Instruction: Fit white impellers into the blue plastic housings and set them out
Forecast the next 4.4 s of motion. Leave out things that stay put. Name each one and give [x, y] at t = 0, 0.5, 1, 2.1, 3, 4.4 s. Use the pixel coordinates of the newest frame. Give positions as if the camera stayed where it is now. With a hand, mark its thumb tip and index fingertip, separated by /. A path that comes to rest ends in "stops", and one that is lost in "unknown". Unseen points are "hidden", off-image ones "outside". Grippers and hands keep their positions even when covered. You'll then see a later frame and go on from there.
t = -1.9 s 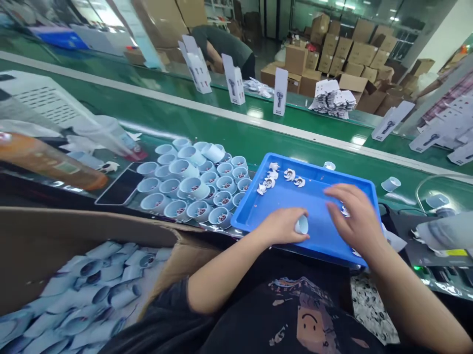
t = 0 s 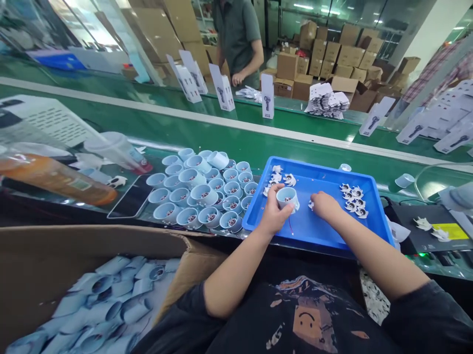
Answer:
light blue plastic housing: [287, 200] [297, 221] [324, 237] [333, 237] [329, 232] [328, 221]
white impeller: [312, 205] [330, 221] [334, 231] [336, 235] [330, 230] [330, 219]
left hand: [293, 204]/[284, 186] [309, 232]/[302, 207] [336, 245]/[329, 225] [340, 238]/[338, 224] [336, 236]/[333, 219] [334, 228]/[330, 210]
right hand: [309, 206]/[312, 202] [327, 219]/[324, 217] [340, 234]/[332, 233] [341, 225]/[322, 216] [334, 224]/[315, 214] [339, 235]/[330, 221]

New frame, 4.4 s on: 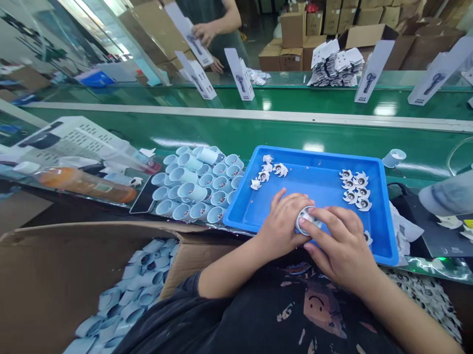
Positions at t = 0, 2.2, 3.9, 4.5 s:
light blue plastic housing: hidden [217, 137] [282, 214] [284, 212]
translucent bottle with green cap: [449, 195] outside [445, 222] [445, 222]
left hand: [316, 229]/[313, 207] [237, 159]/[229, 116] [288, 226]/[289, 204] [291, 227]/[292, 204]
right hand: [313, 241]/[303, 224] outside unknown

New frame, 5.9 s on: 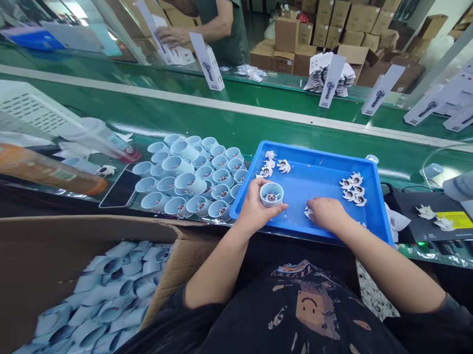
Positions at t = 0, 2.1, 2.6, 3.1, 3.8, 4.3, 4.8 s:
light blue plastic housing: [271, 196] [298, 139] hidden hidden hidden hidden hidden
light blue plastic housing: hidden hidden hidden [239, 125] [350, 257] [350, 259] [283, 196]
translucent bottle with green cap: [460, 188] [460, 188] [460, 188] outside hidden outside [455, 216]
left hand: [286, 206]/[268, 185] [295, 147]/[298, 138] [246, 158]/[240, 148] [247, 133]/[247, 116] [375, 292]/[360, 254] [366, 292]/[366, 245] [293, 205]/[288, 192]

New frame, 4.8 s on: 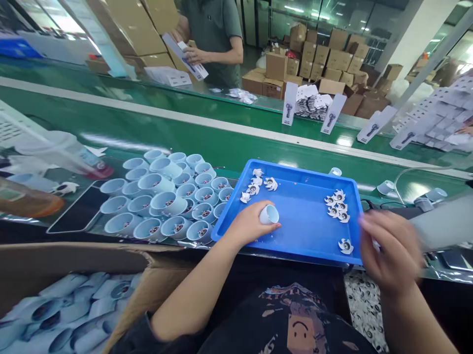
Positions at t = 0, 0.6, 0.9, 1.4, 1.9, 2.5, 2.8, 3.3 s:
light blue plastic housing: [269, 214] [275, 219] [272, 215] [269, 215] [267, 214] [285, 237] [291, 239] [297, 217]
white impeller: hidden hidden hidden [310, 213] [304, 220] [291, 236] [295, 237] [300, 217]
white impeller: hidden [302, 196] [299, 201] [293, 210] stops
left hand: [279, 223]/[274, 209] [283, 232]/[280, 216] [282, 227]/[278, 210] [280, 225]/[275, 208] [278, 225]/[272, 204] [293, 244]/[292, 226] [299, 241]/[298, 226] [309, 236]/[304, 207]
right hand: [348, 220]/[351, 206] [293, 217]/[296, 202] [292, 225]/[288, 215] [310, 221]/[308, 211] [301, 220]/[304, 217] [297, 240]/[292, 231] [295, 239]/[290, 237] [332, 250]/[325, 244]

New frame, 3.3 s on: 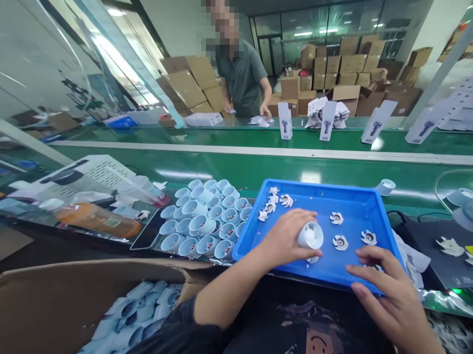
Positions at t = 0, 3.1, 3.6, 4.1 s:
light blue plastic housing: hidden hidden [200, 217] [315, 248]
translucent bottle with green cap: [464, 213] hidden hidden outside
left hand: [324, 257]/[318, 224] [253, 182]/[250, 183] [211, 224]/[204, 214] [318, 269]/[325, 237]

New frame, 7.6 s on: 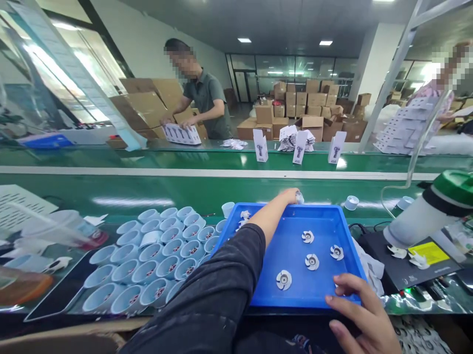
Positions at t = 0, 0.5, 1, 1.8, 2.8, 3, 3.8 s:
light blue plastic housing: [228, 209] [223, 191] [212, 158] [322, 320] [262, 255] [262, 258] [262, 260]
translucent bottle with green cap: [429, 209] [429, 209] [412, 223] [371, 257] [368, 246] stops
left hand: [299, 201]/[300, 192] [239, 206]/[238, 202] [226, 166]/[202, 154] [349, 348]/[334, 303] [277, 264]/[271, 247] [278, 265]/[273, 248] [280, 269]/[275, 251]

